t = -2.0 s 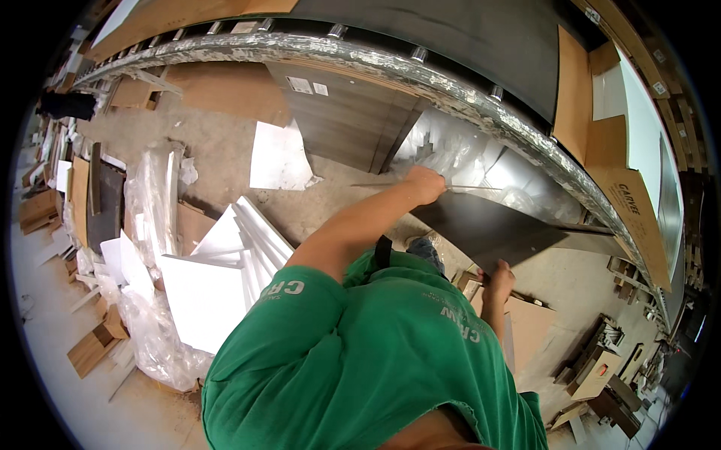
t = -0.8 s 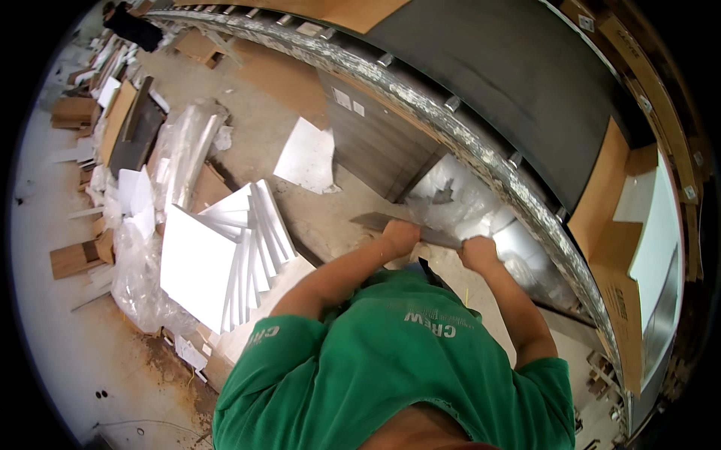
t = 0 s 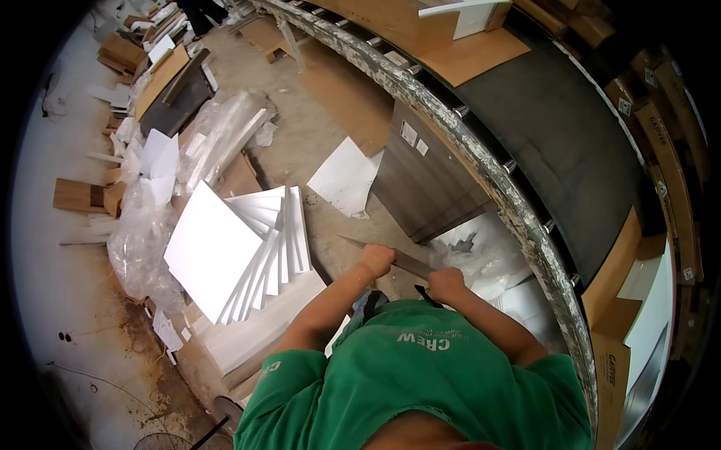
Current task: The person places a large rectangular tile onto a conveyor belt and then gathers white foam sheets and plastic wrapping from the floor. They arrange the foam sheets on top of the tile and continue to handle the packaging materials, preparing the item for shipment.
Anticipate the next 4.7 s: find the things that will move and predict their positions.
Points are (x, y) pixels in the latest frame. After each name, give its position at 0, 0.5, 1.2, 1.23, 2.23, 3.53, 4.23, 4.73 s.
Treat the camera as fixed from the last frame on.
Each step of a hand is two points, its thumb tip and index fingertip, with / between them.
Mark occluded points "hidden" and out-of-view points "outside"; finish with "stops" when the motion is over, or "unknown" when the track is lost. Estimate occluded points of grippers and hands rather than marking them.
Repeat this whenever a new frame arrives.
pair of gray wood-grain panels: (403, 261) (401, 261) (403, 263) (403, 263) (366, 162) outside outside (438, 2)
left hand: (386, 263)/(391, 262) (403, 266)/(406, 258) outside outside (334, 246)/(358, 257) outside outside outside
right hand: (437, 288)/(438, 287) (426, 286)/(429, 284) (428, 280)/(430, 278) (428, 280)/(430, 277) (365, 130)/(390, 137) outside/(452, 9) (482, 29)/(494, 42) (461, 46)/(470, 47)

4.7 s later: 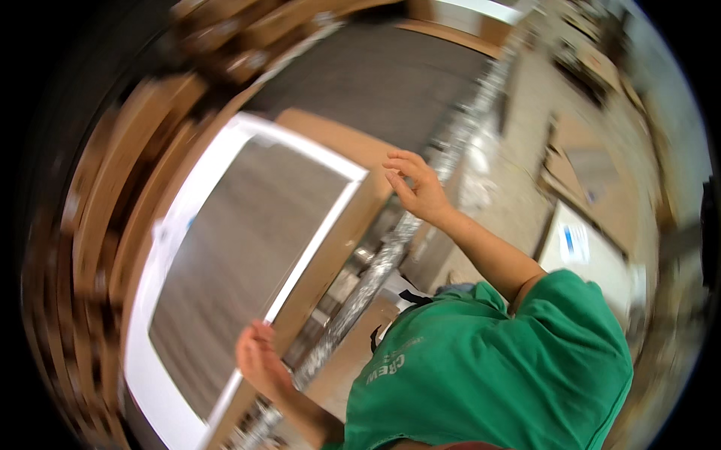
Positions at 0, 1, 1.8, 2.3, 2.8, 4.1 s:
left hand: (254, 341)/(254, 324) (435, 342)/(429, 340) (425, 385)/(419, 384) (426, 378)/(420, 378) (429, 365)/(423, 366) (446, 283)/(439, 284)
right hand: (396, 178)/(393, 168) (514, 224)/(514, 226) (499, 271)/(497, 270) (495, 278)/(495, 278) (489, 269)/(489, 269) (552, 281)/(551, 284)

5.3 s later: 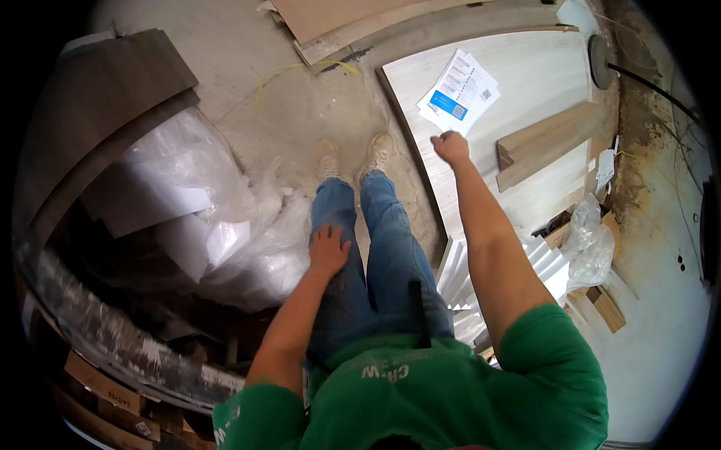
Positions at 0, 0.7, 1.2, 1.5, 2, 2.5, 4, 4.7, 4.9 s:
white and blue printed leaflets: (460, 94) (466, 88) (464, 87) (469, 92) (466, 87) (471, 91) (461, 134) (461, 134) hidden
left hand: (346, 245)/(336, 229) (360, 235)/(349, 225) (360, 235)/(349, 225) (359, 235)/(348, 225) (356, 235)/(346, 226) (356, 236)/(346, 226) (298, 292)/(288, 285) (437, 301)/(431, 296) (454, 311)/(450, 307)
right hand: (434, 139)/(444, 141) (435, 97)/(450, 97) (435, 101)/(448, 97) (450, 110)/(458, 105) (443, 104)/(452, 88) (438, 100)/(447, 99) (458, 182)/(459, 182) (425, 165)/(415, 158) (415, 207)/(410, 200)

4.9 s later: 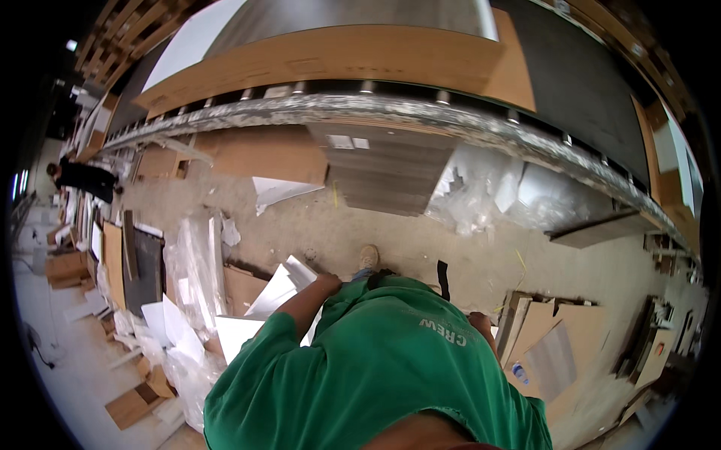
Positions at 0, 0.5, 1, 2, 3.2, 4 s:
gray wood-grain panel with labels: (385, 171) (385, 171) (391, 163) (387, 173) (371, 208) (393, 167)
gray wood-grain panel with labels: hidden hidden hidden (396, 139) (378, 188) hidden
left hand: (339, 292)/(336, 287) (322, 179)/(321, 183) (335, 119)/(316, 121) (327, 140)/(309, 131) (317, 172)/(307, 175) (335, 190)/(335, 190)
right hand: (471, 318)/(470, 315) (451, 249)/(452, 243) (483, 316)/(485, 315) (477, 298)/(478, 295) (474, 289)/(475, 284) (469, 297)/(475, 298)

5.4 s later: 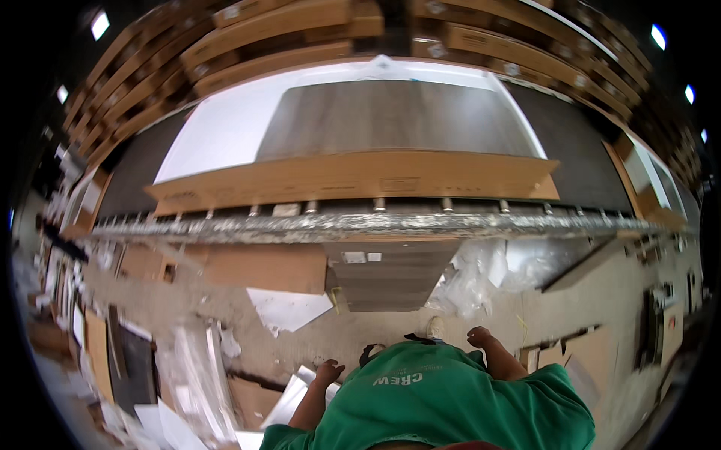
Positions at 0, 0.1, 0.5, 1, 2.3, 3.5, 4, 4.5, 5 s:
left hand: (346, 370)/(337, 365) (346, 359)/(337, 355) (349, 348)/(343, 340) (379, 341)/(375, 334) (515, 277)/(509, 270) (521, 360)/(509, 364) (498, 419)/(495, 424) (500, 373)/(495, 376) (509, 375)/(503, 378)
right hand: (469, 341)/(468, 338) (468, 348)/(467, 344) (464, 379)/(462, 378) (489, 355)/(488, 352) (602, 287)/(599, 291) (573, 267)/(571, 267) (491, 303)/(484, 302) (428, 286)/(423, 286) (398, 316)/(394, 316)

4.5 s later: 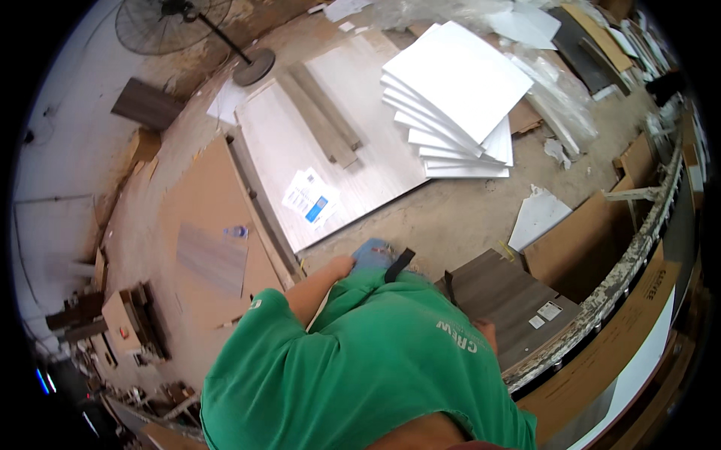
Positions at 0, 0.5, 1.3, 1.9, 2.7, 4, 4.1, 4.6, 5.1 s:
bundle of narrow wood-grain boards: (315, 118) (315, 118) (315, 118) (324, 133) (328, 135) (354, 125) (358, 116) (375, 50) (357, 95)
left hand: (351, 272)/(353, 266) (343, 275)/(346, 270) (349, 172)/(343, 178) (332, 158)/(325, 169) (332, 153)/(323, 160) (349, 148)/(368, 153) (351, 148)/(374, 148) (361, 76)/(397, 77) (343, 127)/(370, 129)
right hand: (473, 322)/(475, 318) (483, 280)/(484, 277) (408, 189)/(407, 190) (384, 164)/(384, 165) (339, 166)/(346, 156) (420, 194)/(435, 185) (431, 202)/(447, 185) (452, 201)/(476, 184) (445, 182)/(441, 194)

